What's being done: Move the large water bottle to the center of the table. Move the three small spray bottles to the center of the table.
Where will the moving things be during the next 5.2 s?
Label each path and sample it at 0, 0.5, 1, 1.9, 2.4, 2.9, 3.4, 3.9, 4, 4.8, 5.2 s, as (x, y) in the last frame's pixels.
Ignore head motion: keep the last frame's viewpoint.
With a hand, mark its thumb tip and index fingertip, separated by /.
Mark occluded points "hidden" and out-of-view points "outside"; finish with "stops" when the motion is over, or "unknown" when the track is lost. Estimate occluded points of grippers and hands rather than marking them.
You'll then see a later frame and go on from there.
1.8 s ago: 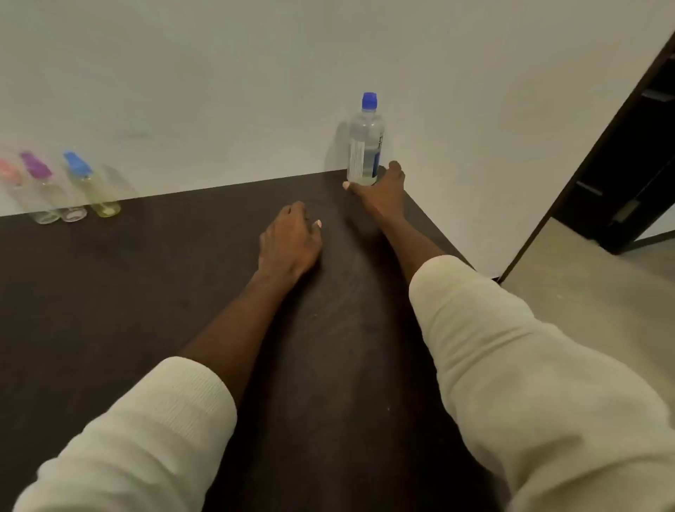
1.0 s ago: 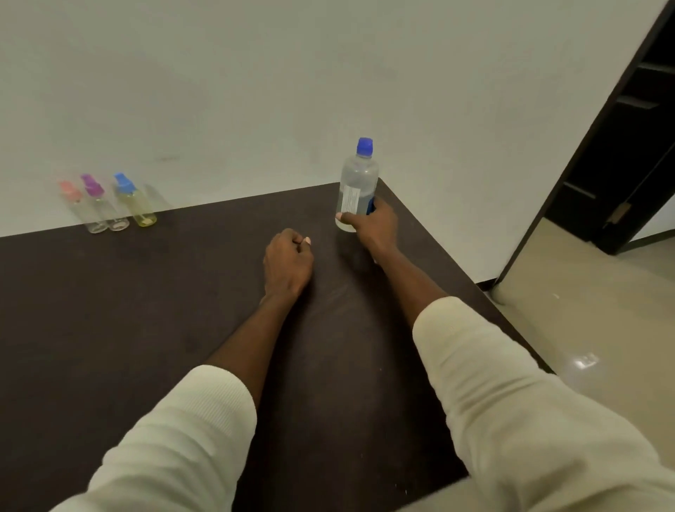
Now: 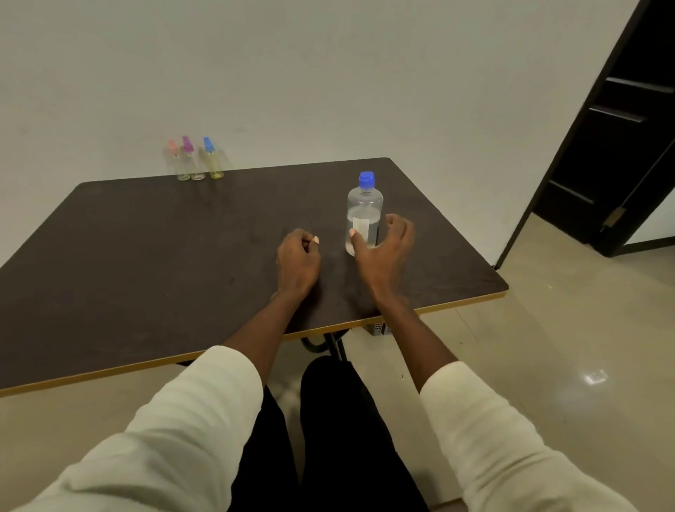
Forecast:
small spray bottle with purple top: (193, 159) (193, 159) (193, 159) (200, 163) (209, 215) (229, 240) (251, 231) (241, 231) stops
yellow spray bottle with blue top: (213, 159) (213, 159) (213, 159) (223, 162) (239, 212) (263, 239) (302, 228) stops
left hand: (312, 240)/(315, 244) (199, 214)/(201, 217) (191, 167)/(182, 162) (205, 163)/(192, 160) (215, 220)/(202, 207) (235, 249)/(226, 230) (257, 240)/(243, 224) (250, 243)/(235, 226) (251, 244)/(236, 228) (133, 203)/(134, 208) (135, 196)/(139, 203)
right hand: (350, 233)/(382, 220) (240, 213)/(250, 211) (207, 170)/(227, 161) (219, 171)/(227, 174) (232, 225)/(237, 220) (264, 256)/(260, 242) (304, 241)/(304, 223) (294, 241)/(323, 221) (299, 236)/(320, 219) (161, 194)/(185, 186) (165, 165)/(184, 162)

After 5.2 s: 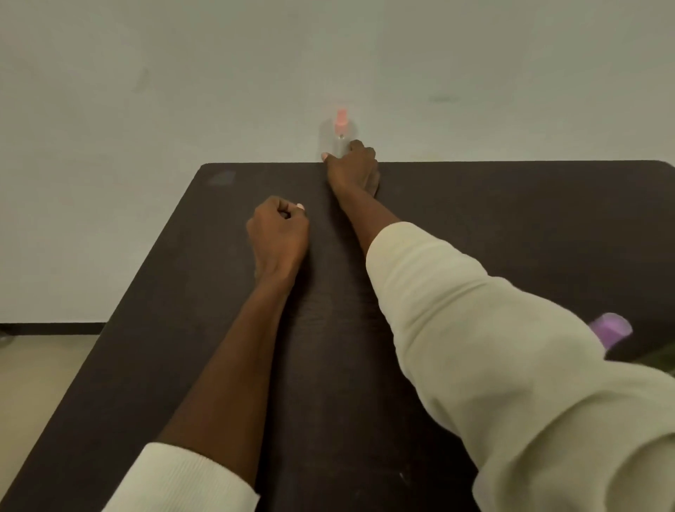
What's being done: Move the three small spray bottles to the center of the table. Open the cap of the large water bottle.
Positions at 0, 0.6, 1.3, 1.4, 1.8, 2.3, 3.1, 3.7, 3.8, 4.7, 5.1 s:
small clear spray bottle (pink top): (341, 145) (365, 293) (420, 369) stops
pink spray nozzle with tube: (342, 121) (373, 262) (441, 351) (439, 352) (434, 343) stops
left hand: (294, 206)/(299, 218) (313, 263)/(318, 279) (371, 362)/(378, 375) (371, 364)/(376, 374) (389, 360)/(379, 332) (420, 409)/(409, 416) outside outside outside outside outside
right hand: (326, 150)/(349, 146) (356, 311)/(362, 300) (406, 400)/(421, 377) (400, 406)/(420, 376) (414, 400)/(437, 322) (464, 418)/(466, 379) outside outside outside outside outside

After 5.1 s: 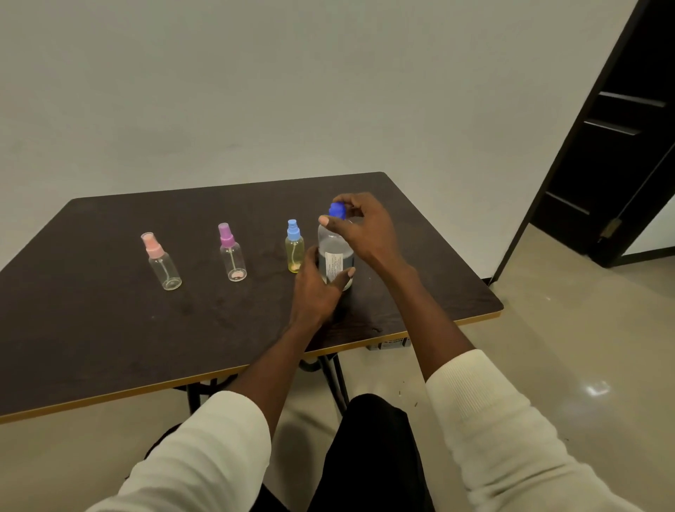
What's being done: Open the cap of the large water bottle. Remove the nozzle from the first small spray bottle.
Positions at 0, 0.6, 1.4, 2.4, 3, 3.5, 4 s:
blue screw cap: (337, 210) (342, 198) (393, 260) stops
left hand: (354, 267)/(324, 245) (354, 265)/(325, 245) (353, 267)/(320, 246) (125, 268)/(117, 264) (157, 249)/(155, 237) (166, 253)/(150, 238) (166, 258)/(159, 244)
right hand: (325, 217)/(336, 205) (333, 201)/(344, 190) (388, 263)/(395, 247) (182, 281)/(179, 262) (162, 273)/(157, 263) (163, 283)/(176, 273) (157, 289)/(174, 278)

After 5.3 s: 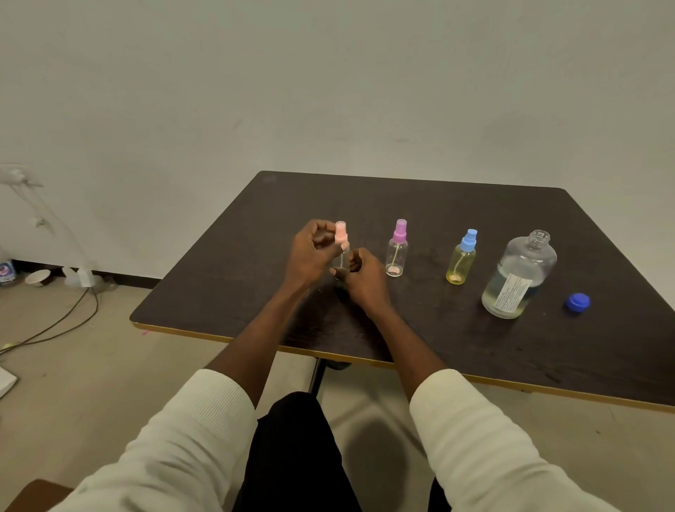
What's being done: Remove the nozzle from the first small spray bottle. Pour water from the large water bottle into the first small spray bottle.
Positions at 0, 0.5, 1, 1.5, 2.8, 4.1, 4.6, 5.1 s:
large clear water bottle: (519, 274) (519, 274) (519, 274) (519, 274) (519, 274) (519, 274) (523, 271) (490, 275)
pink spray nozzle with tube: (341, 233) (298, 187) (292, 242) (288, 244) (284, 244) stops
left hand: (345, 245)/(336, 231) (307, 190)/(300, 195) (294, 244)/(287, 246) (288, 245)/(282, 248) (293, 248)/(282, 246) (449, 294)/(448, 287) (426, 279)/(413, 271) (368, 261)/(329, 245)
right hand: (333, 269)/(346, 268) (333, 269)/(346, 267) (332, 268)/(345, 264) (332, 268)/(344, 262) (332, 269)/(343, 264) (491, 294)/(520, 293) (488, 276)/(542, 265) (460, 280)/(499, 264)

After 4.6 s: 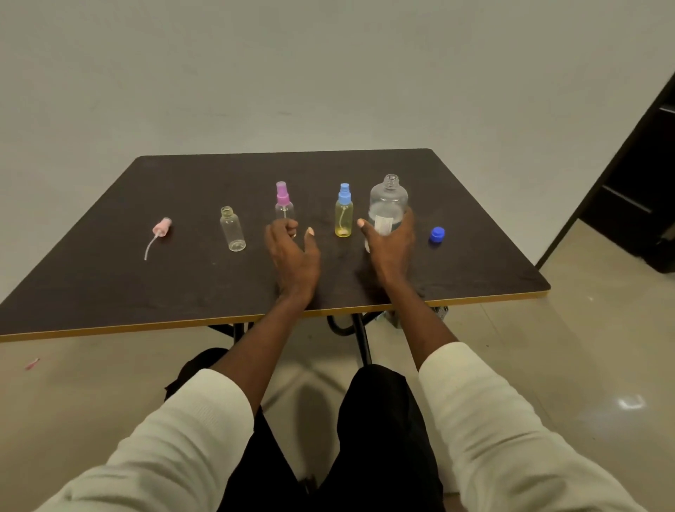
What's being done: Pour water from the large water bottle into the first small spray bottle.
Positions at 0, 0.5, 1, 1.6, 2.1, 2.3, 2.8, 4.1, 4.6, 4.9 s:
large clear water bottle: (387, 212) (361, 219) (353, 223) (352, 226) (351, 230) (352, 230) (354, 227) (359, 218) stops
small clear spray bottle (pink top): (232, 230) (229, 226) (298, 239) (316, 244) stops
left hand: (308, 231)/(296, 226) (255, 226)/(215, 216) (309, 242)/(296, 229) (325, 251)/(315, 236) stops
right hand: (360, 221)/(401, 205) (337, 228)/(368, 209) (332, 227)/(360, 204) (339, 247)/(349, 205) (340, 250)/(344, 205) (341, 251)/(346, 204) (342, 249)/(343, 202) (346, 239)/(337, 195) stops

